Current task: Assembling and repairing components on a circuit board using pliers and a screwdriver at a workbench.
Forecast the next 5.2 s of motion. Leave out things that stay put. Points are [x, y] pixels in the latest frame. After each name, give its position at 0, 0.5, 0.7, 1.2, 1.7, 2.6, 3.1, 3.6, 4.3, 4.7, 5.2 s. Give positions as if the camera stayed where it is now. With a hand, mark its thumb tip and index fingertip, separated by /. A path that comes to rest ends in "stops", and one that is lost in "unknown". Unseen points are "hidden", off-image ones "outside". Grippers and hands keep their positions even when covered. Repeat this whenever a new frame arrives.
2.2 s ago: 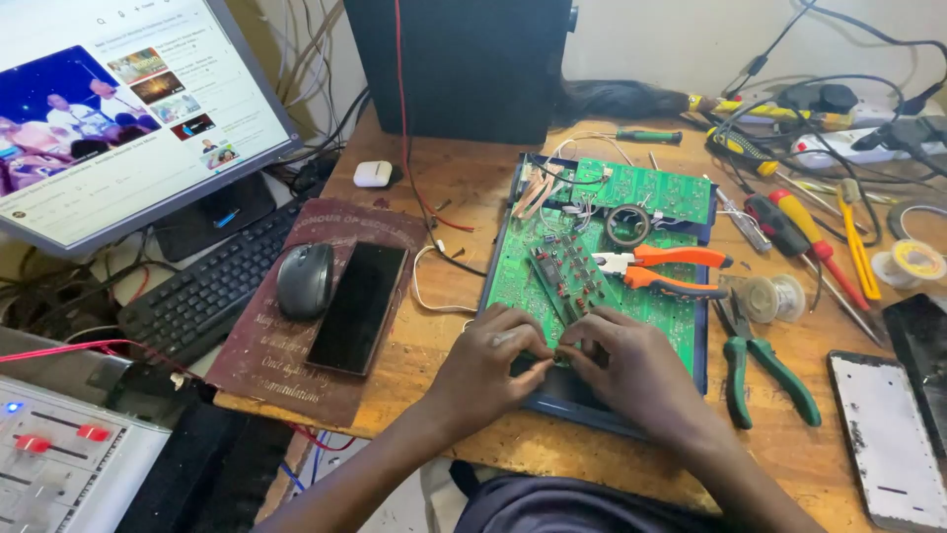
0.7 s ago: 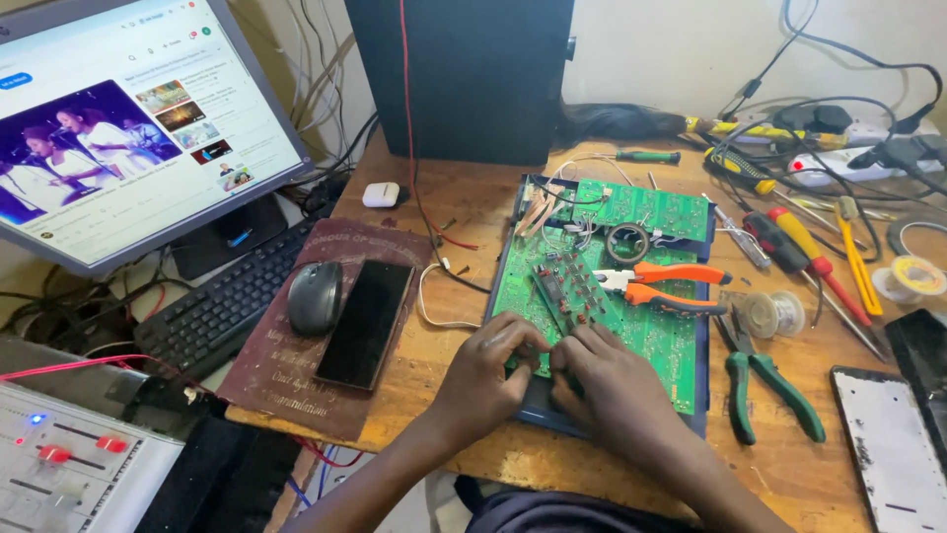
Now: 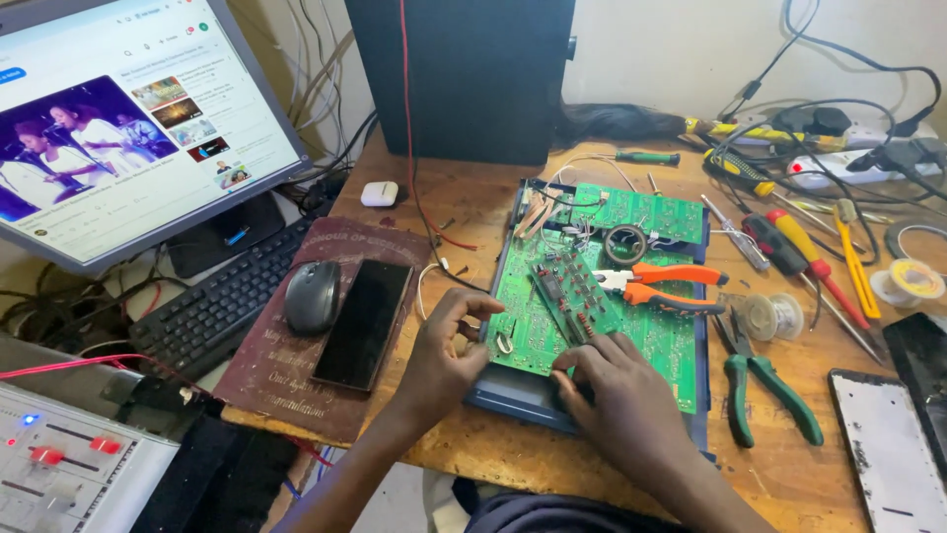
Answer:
small green circuit board: [573, 295] [573, 295] [573, 295] [577, 268] [560, 266] [550, 267] [533, 256] [533, 254] [530, 250] [531, 254] [560, 274]
orange-handled pliers: [654, 286] [654, 286] [654, 286] [654, 286] [654, 286] [672, 270] [819, 273] [800, 282] [759, 267] [756, 269] [807, 272]
white spool of solder wire: [772, 317] [772, 317] [772, 317] [772, 317] [772, 317] [772, 317] [793, 310] [800, 317] stops
left hand: [477, 349]/[502, 314] [518, 329]/[518, 301] [527, 271]/[532, 239] [552, 249]/[563, 216] [551, 253]/[555, 226] [537, 244]/[543, 219] [525, 236]/[529, 213] [520, 229]/[527, 210] [516, 226]/[522, 208] [520, 228]/[526, 208] [547, 247]/[556, 222]
right hand: [555, 381]/[561, 372] [562, 375]/[575, 362] [587, 325]/[616, 285] [574, 317]/[597, 270] [582, 307]/[578, 268] [672, 299]/[676, 259] [812, 281]/[838, 274] [818, 293]/[818, 283] [764, 278]/[774, 269] [754, 280]/[766, 272] [582, 342]/[582, 243]

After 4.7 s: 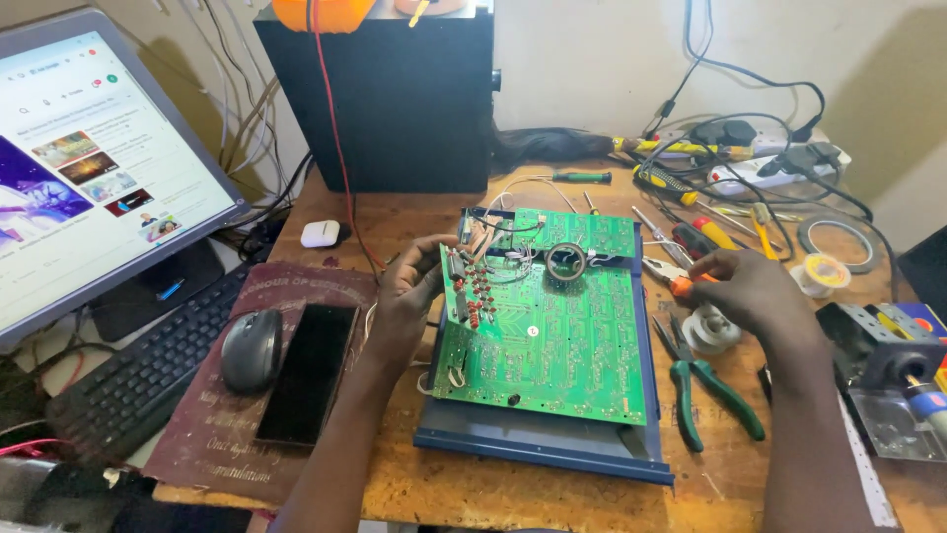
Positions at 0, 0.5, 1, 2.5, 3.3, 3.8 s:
small green circuit board: [466, 289] [496, 306] [509, 320] [523, 319] [522, 326] [518, 327]
orange-handled pliers: [681, 281] [701, 286] stops
left hand: [452, 263]/[457, 243] [482, 279]/[488, 254] [494, 290]/[503, 264] [508, 341]/[523, 265] [490, 331]/[536, 279] [492, 344]/[535, 281]
right hand: [681, 291]/[692, 282] [515, 378]/[511, 275] [512, 395]/[504, 285] [507, 395]/[554, 245] [568, 292]/[570, 269] [568, 289]/[569, 267]

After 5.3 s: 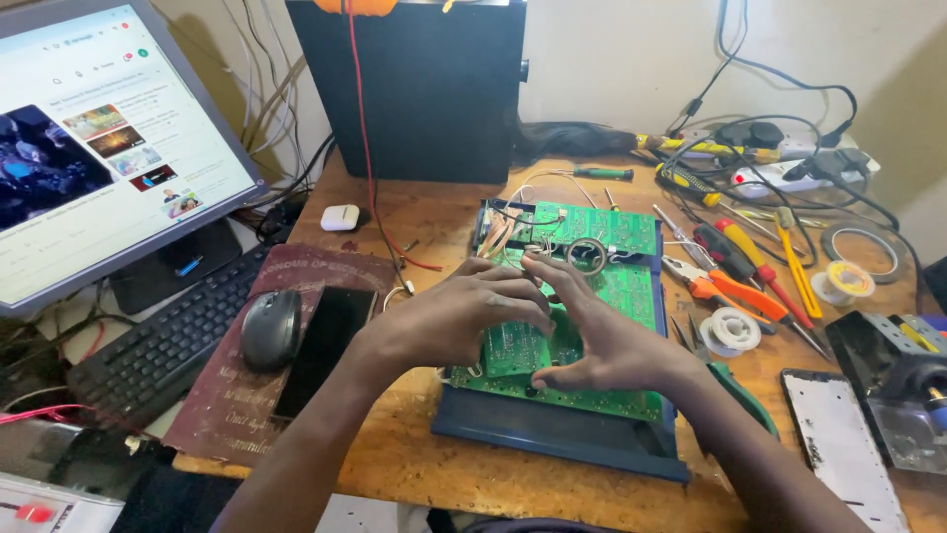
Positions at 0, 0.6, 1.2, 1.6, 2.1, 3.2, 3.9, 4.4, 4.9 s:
small green circuit board: [515, 341] [501, 339] [509, 338] [507, 338] [509, 338] [548, 300] [604, 291] [615, 290] [600, 297]
large green circuit board in blue chassis: [570, 329] [570, 329] [570, 329] [570, 329] [570, 329] [564, 324] [592, 303] stops
left hand: [470, 333]/[545, 334] [475, 401]/[510, 275] [492, 405]/[521, 287] [492, 405]/[513, 286] [491, 406]/[515, 286] [484, 301]/[457, 269] [534, 252]/[516, 201] [539, 248]/[523, 194] [540, 248]/[524, 194]
right hand: [531, 394]/[519, 259] [517, 408]/[528, 278] [537, 397]/[527, 278] [534, 398]/[527, 277] [536, 395]/[529, 274] [585, 311]/[538, 266] [647, 328]/[585, 257] [662, 330]/[596, 256] [641, 349]/[588, 267]

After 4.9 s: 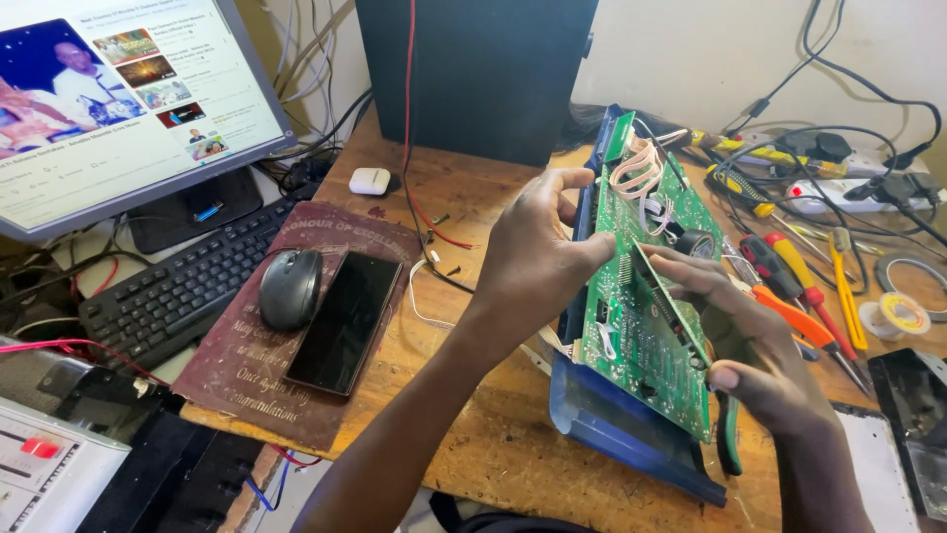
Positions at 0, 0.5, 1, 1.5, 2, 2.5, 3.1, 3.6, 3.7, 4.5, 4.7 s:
small green circuit board: [670, 303] [656, 318] [657, 320] [662, 323] [586, 320] [546, 329] [545, 333] [554, 326] [553, 326] [551, 340] [551, 341]
large green circuit board in blue chassis: [641, 301] [644, 301] [652, 300] [653, 300] [606, 303] [589, 317] [595, 323] stops
left hand: [609, 240]/[592, 179] [619, 237]/[609, 178] [631, 235]/[628, 173] [634, 239]/[628, 175] [540, 241]/[530, 208] [550, 275]/[502, 240] [553, 281]/[519, 240] [552, 275]/[522, 239] [550, 274]/[525, 240] [549, 284]/[517, 256] [551, 286]/[515, 255]
right hand: [721, 368]/[654, 267] [672, 391]/[654, 269] [667, 395]/[659, 272] [672, 400]/[660, 276] [623, 366]/[606, 283] [576, 395]/[567, 294] [565, 399]/[570, 290] [567, 396]/[574, 291] [566, 398]/[573, 293] [565, 406]/[572, 292] [564, 407]/[574, 293]

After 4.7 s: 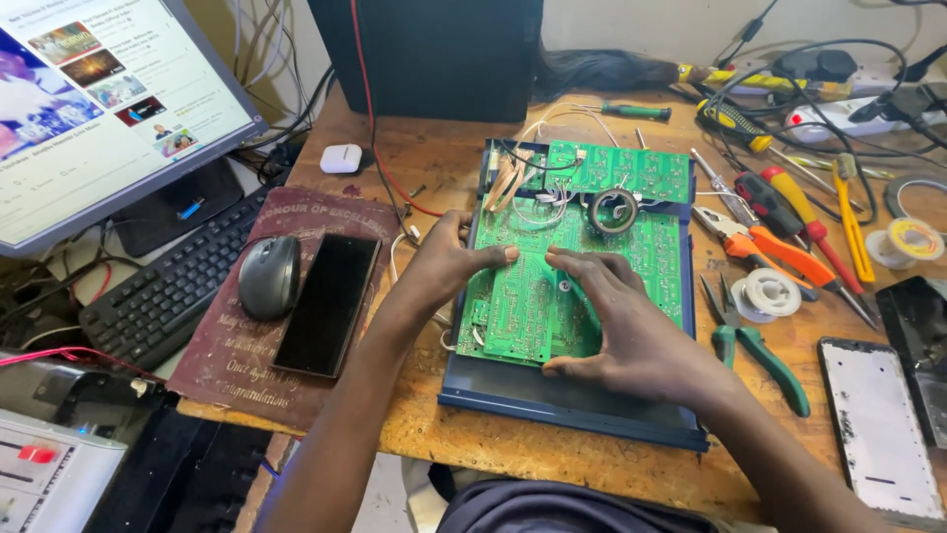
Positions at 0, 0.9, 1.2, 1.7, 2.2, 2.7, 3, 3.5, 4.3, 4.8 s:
small green circuit board: [518, 308] [576, 311] [574, 317] [571, 331] stops
red and yellow screwdriver: [808, 222] [808, 222] [808, 222] [808, 222] [790, 189] [791, 187] [801, 211] [920, 90] [883, 174] [891, 172]
tiny screw: hidden hidden hidden [734, 282] hidden hidden hidden hidden [634, 212] [636, 210]
left hand: [519, 251]/[487, 222] [594, 298]/[585, 252] [640, 292]/[643, 250] [736, 285]/[743, 275] [677, 235]/[673, 245] [671, 235]/[664, 239] [672, 243]/[659, 238] [663, 247]/[655, 239] [633, 224]/[630, 215] [635, 223]/[631, 214]
right hand: [542, 374]/[544, 255] [869, 394]/[862, 393] [860, 368]/[854, 382] [743, 279]/[723, 293] [806, 214]/[797, 205] [810, 201]/[806, 180] [802, 195]/[809, 195] [902, 98]/outside [930, 182]/outside [931, 174]/outside

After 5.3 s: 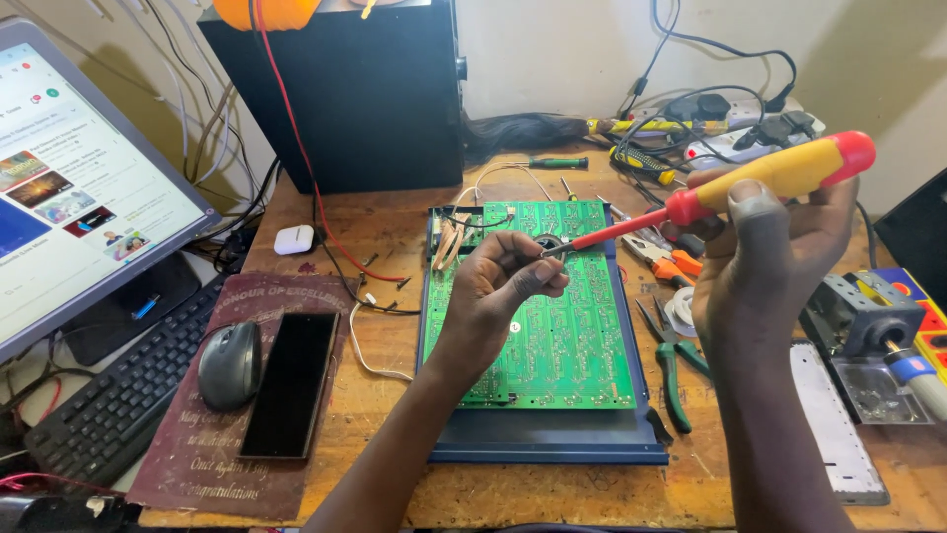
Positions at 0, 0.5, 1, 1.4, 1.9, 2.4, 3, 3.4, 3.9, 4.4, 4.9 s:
red and yellow screwdriver: [722, 195] [706, 204] [690, 225] [689, 228] [712, 259] [649, 300] [647, 300] [647, 300] hidden hidden hidden
black and red screwdriver: [691, 225] [691, 225] [691, 225] [691, 225] [691, 225] [691, 225] [677, 210] [683, 200] [576, 251] [561, 254] [517, 299]
tiny screw: [546, 253] [542, 264] hidden hidden hidden hidden hidden hidden [495, 330] [495, 333] [495, 387]
left hand: [550, 268]/[541, 256] [541, 273]/[536, 260] [537, 400]/[533, 391] [531, 389]/[529, 385] [521, 309]/[531, 312] [479, 315]/[489, 307] [465, 326]/[473, 320] [481, 337]/[489, 323] [490, 341]/[495, 331] [493, 344]/[498, 327] [489, 386]/[492, 383]
right hand: [741, 191]/[782, 162] [719, 201]/[778, 145] [700, 217]/[735, 191] [699, 218]/[736, 189] [718, 228]/[702, 211] [649, 282]/[648, 256] [687, 236]/[692, 230] [696, 219]/[702, 152] [612, 258]/[633, 211] [596, 253]/[625, 211] [566, 302]/[593, 250]

